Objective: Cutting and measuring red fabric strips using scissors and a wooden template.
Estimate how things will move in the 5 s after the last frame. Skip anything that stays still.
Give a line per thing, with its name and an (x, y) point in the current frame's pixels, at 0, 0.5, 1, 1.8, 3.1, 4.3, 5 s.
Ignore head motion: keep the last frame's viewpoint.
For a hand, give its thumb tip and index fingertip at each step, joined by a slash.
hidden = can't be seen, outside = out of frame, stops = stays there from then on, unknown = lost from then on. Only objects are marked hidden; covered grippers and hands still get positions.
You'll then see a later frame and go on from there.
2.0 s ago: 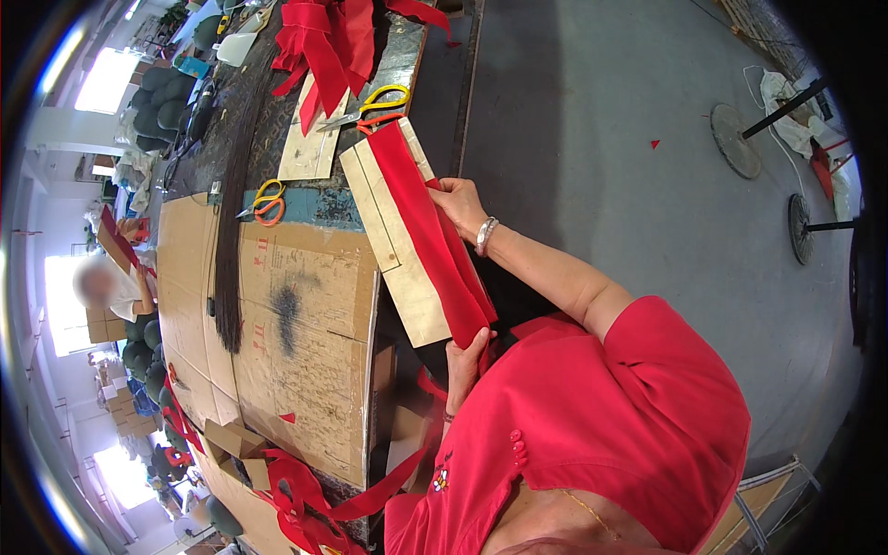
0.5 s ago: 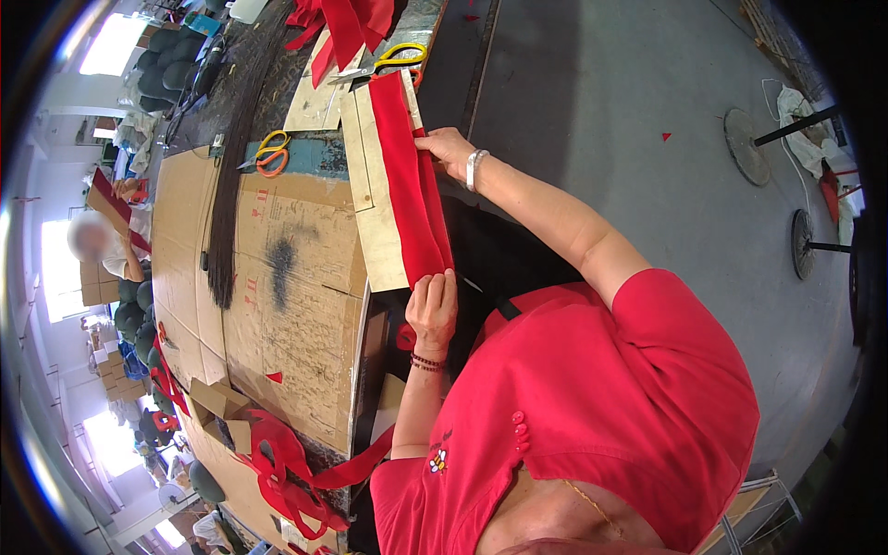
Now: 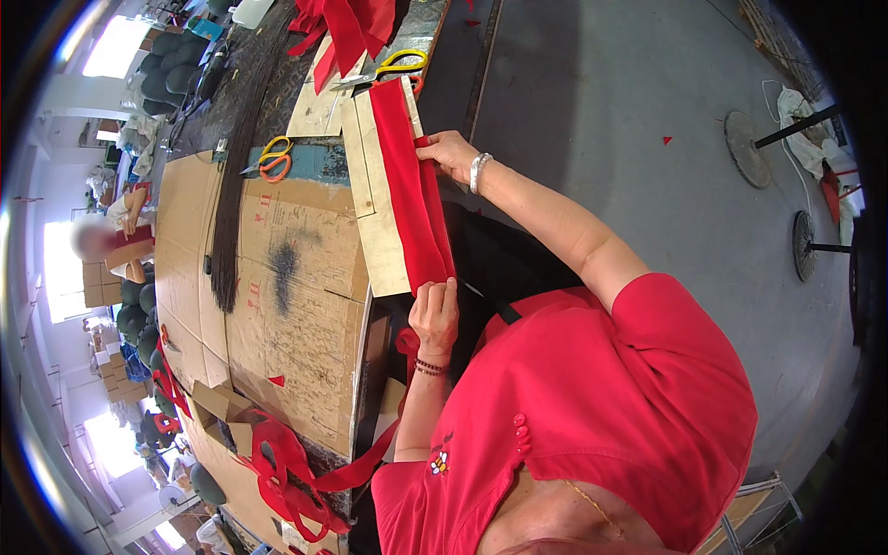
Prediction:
wooden template board: (384, 191) (383, 197) (388, 200) (385, 222) (390, 197) (377, 202) (384, 202)
long red fabric strip: (412, 191) (412, 194) (415, 192) (405, 216) (390, 206) (409, 200) (411, 196)
left hand: (448, 287)/(452, 279) (449, 295)/(450, 285) (456, 295)/(456, 281) (365, 284)/(365, 269) (407, 288)/(412, 272) (444, 315)/(445, 295) (446, 300)/(449, 291)
right hand: (408, 153)/(409, 150) (406, 158)/(409, 154) (407, 156)/(407, 155) (387, 172)/(394, 164) (387, 170)/(395, 162) (395, 145)/(393, 145) (411, 157)/(407, 156)

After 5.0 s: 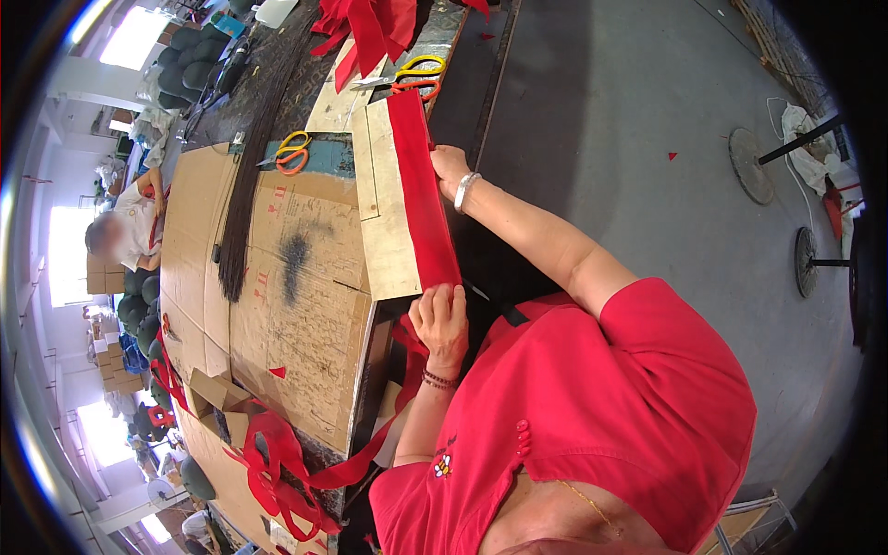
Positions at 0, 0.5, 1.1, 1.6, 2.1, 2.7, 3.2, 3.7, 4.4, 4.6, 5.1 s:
wooden template board: (397, 198) (399, 194) (401, 193) (402, 192) (402, 194) (386, 165) (386, 152) (375, 154) (381, 155) (383, 154) (389, 155)
long red fabric strip: (423, 194) (423, 188) (427, 187) (428, 186) (429, 187) (418, 171) (420, 162) (408, 164) (414, 166) (414, 165) (421, 169)
left hand: (453, 296)/(457, 287) (457, 295)/(459, 285) (460, 296)/(464, 284) (462, 295)/(465, 284) (462, 297)/(465, 285) (452, 297)/(450, 295) (458, 306)/(462, 299) (437, 257)/(427, 254) (364, 248)/(365, 245) (409, 245)/(398, 238) (434, 243)/(441, 241)
right hand: (424, 159)/(421, 158) (417, 157)/(416, 158) (426, 144)/(424, 147) (428, 131)/(427, 146) (422, 161)/(422, 164) (413, 127)/(413, 130) (414, 114)/(414, 115) (416, 120)/(414, 121) (420, 118)/(417, 119) stops

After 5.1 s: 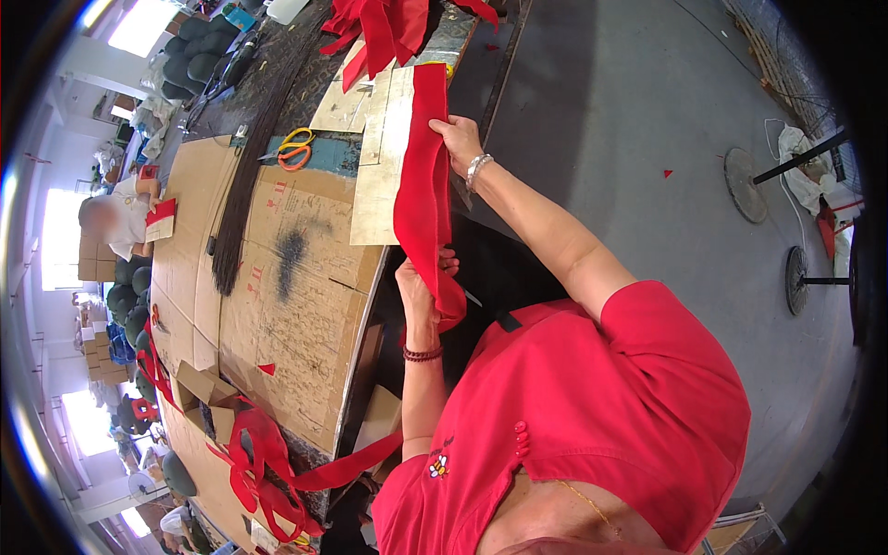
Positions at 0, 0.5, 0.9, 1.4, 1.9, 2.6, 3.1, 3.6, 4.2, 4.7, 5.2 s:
wooden template board: (391, 157) (388, 159) (384, 159) (385, 163) (385, 165) (384, 166) (348, 224) (352, 222) (359, 165) (363, 148) (360, 152)
long red fabric strip: (423, 172) (415, 174) (411, 172) (417, 176) (416, 177) (418, 168) (370, 196) (377, 201) (395, 163) (396, 148) (393, 154)
left hand: (433, 246)/(439, 244) (415, 248)/(352, 246) (399, 247)/(336, 245) (396, 245)/(333, 237) (398, 250)/(338, 241) (357, 272)/(344, 261) (278, 96)/(291, 97) (273, 113)/(273, 112) (424, 283)/(413, 272) (423, 267)/(424, 270) (426, 272)/(420, 264)
right hand: (429, 122)/(425, 122) (425, 130)/(425, 132) (422, 130)/(420, 134) (420, 130)/(417, 133) (417, 131)/(414, 134) (410, 127)/(417, 130) (379, 197)/(393, 191) (374, 186)/(386, 182) (384, 122)/(391, 125) (390, 110)/(389, 104) (385, 108)/(384, 111)

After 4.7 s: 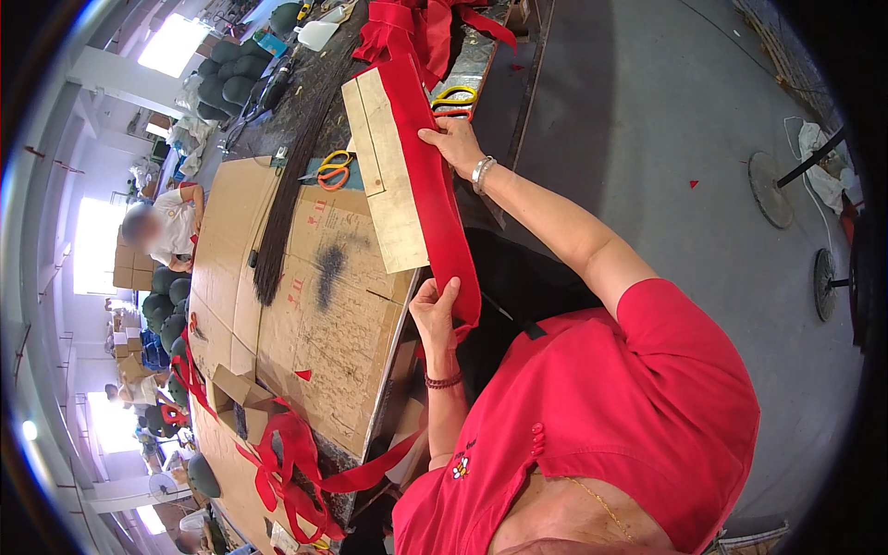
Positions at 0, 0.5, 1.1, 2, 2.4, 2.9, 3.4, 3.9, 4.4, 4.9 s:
wooden template board: (397, 169) (395, 173) (395, 174) (402, 167) (473, 83) (511, 219) (515, 232) (575, 138) (544, 164) (618, 170)
long red fabric strip: (427, 169) (425, 174) (426, 176) (449, 148) (509, 66) (535, 186) (520, 198) (570, 114) (550, 132) (623, 144)
left hand: (454, 279)/(454, 282) (457, 284)/(452, 276) (463, 288)/(457, 282) (452, 288)/(450, 282) (393, 209)/(400, 190) (416, 209)/(419, 200) (454, 251)/(444, 213) (389, 295)/(396, 284) (260, 334)/(250, 328) (335, 277)/(327, 265)
right hand: (421, 133)/(420, 128) (416, 131)/(416, 134) (418, 133)/(415, 136) (418, 103)/(413, 108) (457, 11)/(433, 17) (514, 171)/(500, 175) (530, 202)/(508, 213) (593, 114)/(560, 124) (562, 137)/(547, 143) (635, 148)/(621, 148)

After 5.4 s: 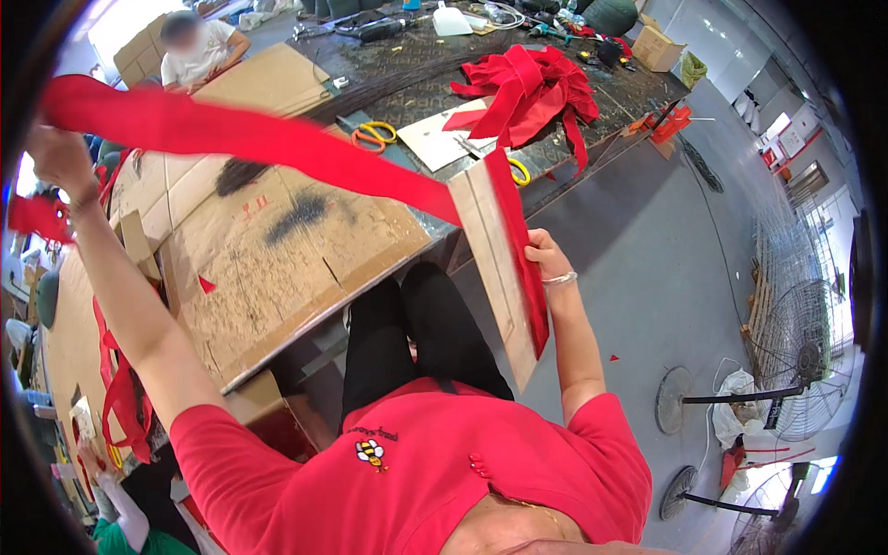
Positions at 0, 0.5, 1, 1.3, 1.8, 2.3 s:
wooden template board: (499, 264) (515, 292) (517, 312) (498, 313) (484, 312) (480, 314)
long red fabric strip: (524, 253) (533, 264) (526, 284) (504, 286) (478, 283) (473, 286)
right hand: (528, 251)/(511, 242) (547, 272)/(529, 265) (552, 293)/(538, 287) (530, 295)/(525, 290) (521, 304)/(527, 298) (520, 303)/(523, 295)

